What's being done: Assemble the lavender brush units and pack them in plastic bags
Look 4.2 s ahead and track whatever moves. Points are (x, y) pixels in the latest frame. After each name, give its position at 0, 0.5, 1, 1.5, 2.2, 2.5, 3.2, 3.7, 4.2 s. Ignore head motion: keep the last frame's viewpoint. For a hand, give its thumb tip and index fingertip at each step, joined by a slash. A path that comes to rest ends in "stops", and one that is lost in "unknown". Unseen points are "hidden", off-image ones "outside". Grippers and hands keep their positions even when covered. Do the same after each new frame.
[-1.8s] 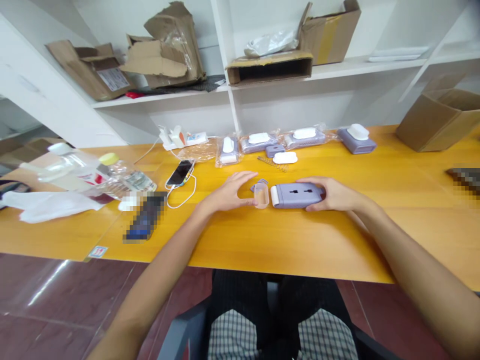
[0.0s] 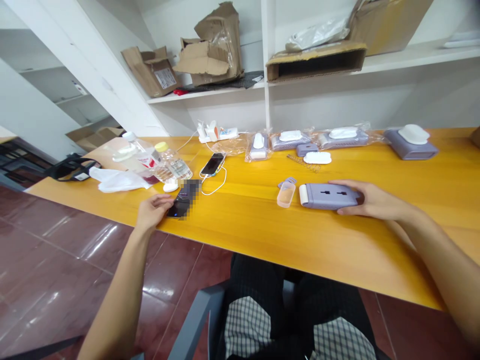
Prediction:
large lavender brush body: (330, 196) (330, 196) (329, 196) (328, 189) (324, 191) (322, 193) (315, 191) (315, 188) (314, 192)
clear plastic cap: (286, 195) (286, 195) (286, 195) (291, 189) (289, 189) (290, 191) (289, 189) (288, 185) (289, 189)
left hand: (175, 203)/(171, 197) (179, 200)/(176, 194) (185, 194)/(185, 193) (293, 202)/(297, 179) (292, 201)/(298, 175) (295, 205)/(299, 177) (297, 200)/(294, 183) (296, 198)/(295, 171) (295, 202)/(297, 175)
right hand: (336, 210)/(327, 184) (336, 210)/(327, 184) (336, 210)/(326, 183) (336, 205)/(330, 177) (332, 205)/(325, 176) (329, 208)/(322, 178) (323, 208)/(318, 177) (326, 205)/(321, 175) (322, 208)/(317, 177)

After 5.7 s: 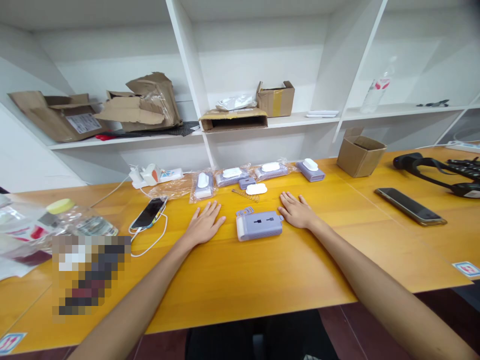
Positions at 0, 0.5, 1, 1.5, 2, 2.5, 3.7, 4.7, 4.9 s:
metal coil spring: (241, 195) (241, 195) (241, 195) (241, 195) (241, 195) (241, 195) (253, 204) (268, 192) (267, 201)

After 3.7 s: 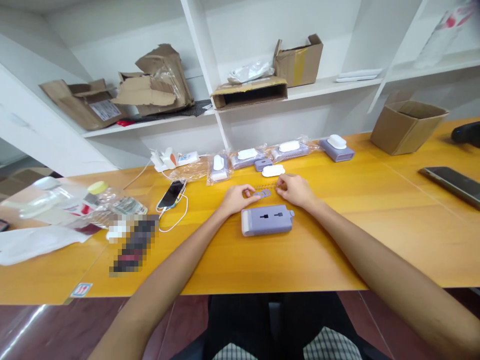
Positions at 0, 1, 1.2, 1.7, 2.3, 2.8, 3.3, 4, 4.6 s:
small flat lavender plate: (263, 194) (254, 187) (256, 193) (259, 195) stops
metal coil spring: (269, 186) (285, 173) (285, 182) (284, 189) (282, 194) (278, 194) (281, 192) stops
left hand: (258, 199)/(253, 195) (258, 193)/(248, 188) (261, 195)/(256, 192) (263, 197)/(261, 195) (264, 198)/(262, 196) (264, 197)/(261, 194) (263, 198)/(261, 189) (262, 197)/(259, 190) (263, 201)/(258, 193)
right hand: (278, 190)/(278, 187) (267, 187)/(270, 180) (263, 191)/(265, 187) (263, 198)/(263, 190) (268, 199)/(264, 196) (269, 197)/(267, 194) (265, 196)/(266, 194) stops

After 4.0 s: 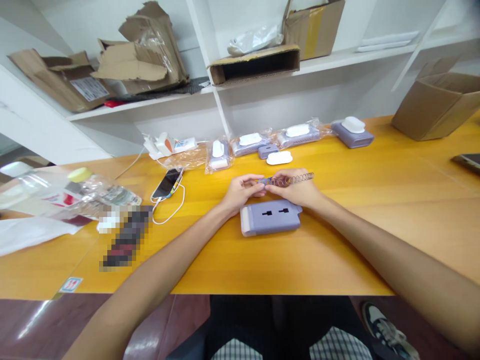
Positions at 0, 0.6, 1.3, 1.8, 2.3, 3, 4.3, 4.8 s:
small flat lavender plate: (265, 181) (266, 183) (265, 184) (262, 184) (264, 183) (271, 184) (271, 191) (271, 191)
metal coil spring: (291, 179) (289, 180) (289, 189) (286, 192) (286, 193) (283, 171) (271, 175) (271, 175)
left hand: (267, 186)/(264, 179) (269, 190)/(263, 182) (267, 191)/(261, 183) (263, 190)/(256, 179) (266, 187)/(258, 178) (272, 193)/(272, 180) (257, 185)/(260, 177) (255, 188)/(255, 175)
right hand: (267, 187)/(271, 186) (270, 188)/(271, 187) (268, 191)/(275, 193) (265, 193)/(274, 196) (265, 192)/(276, 197) (272, 185)/(275, 177) (277, 195)/(274, 182) (282, 183)/(283, 169)

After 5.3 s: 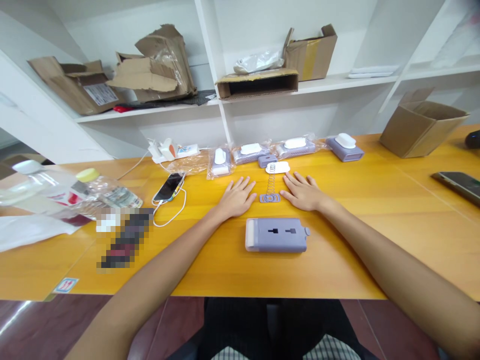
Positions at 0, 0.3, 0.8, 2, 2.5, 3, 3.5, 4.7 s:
small flat lavender plate: (270, 198) (270, 198) (270, 198) (266, 198) (258, 195) (255, 196) stops
metal coil spring: (271, 182) (271, 182) (271, 182) (267, 179) (261, 179) (267, 188) stops
small hollow lavender housing: (267, 160) (267, 160) (267, 160) (284, 159) (272, 180) (282, 177) stops
left hand: (255, 194)/(255, 183) (255, 194)/(255, 183) (255, 195)/(255, 183) (261, 200)/(268, 194) (270, 198)/(266, 195) (265, 194)/(262, 203) (263, 194)/(254, 204) (266, 196)/(258, 207)
right hand: (280, 190)/(282, 178) (280, 191)/(282, 177) (279, 178)/(282, 160) (287, 162)/(288, 150) (277, 182)/(273, 169) (286, 171)/(278, 174) (287, 171)/(283, 172) (282, 177)/(280, 173)

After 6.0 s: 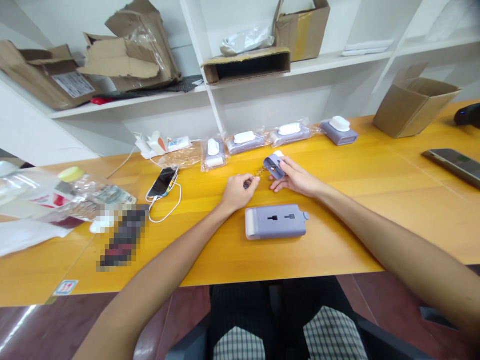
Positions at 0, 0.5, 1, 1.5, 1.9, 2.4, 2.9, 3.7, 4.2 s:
small flat lavender plate: (248, 183) (253, 187) (253, 186) (253, 186) (252, 185) (252, 185) (253, 185) (253, 185) (264, 196)
metal coil spring: (260, 173) (265, 178) (265, 176) (265, 178) (264, 178) (263, 179) (261, 179) (262, 180) (269, 182)
small hollow lavender housing: (275, 166) (275, 166) (274, 166) (274, 168) (273, 168) (273, 171) (270, 172) (271, 171) (283, 161)
left hand: (259, 178)/(254, 190) (263, 185)/(258, 193) (264, 184)/(260, 190) (259, 186)/(261, 182) (264, 183)/(262, 185) (262, 185)/(260, 186) (265, 182)/(264, 176) (264, 182)/(262, 182) (256, 177)/(260, 171)
right hand: (277, 162)/(274, 165) (279, 161)/(276, 163) (277, 164)/(275, 162) (277, 163)/(274, 164) (276, 164)/(273, 166) (273, 168)/(272, 166) (273, 164)/(270, 172) (268, 176)/(267, 165) (284, 158)/(282, 155)

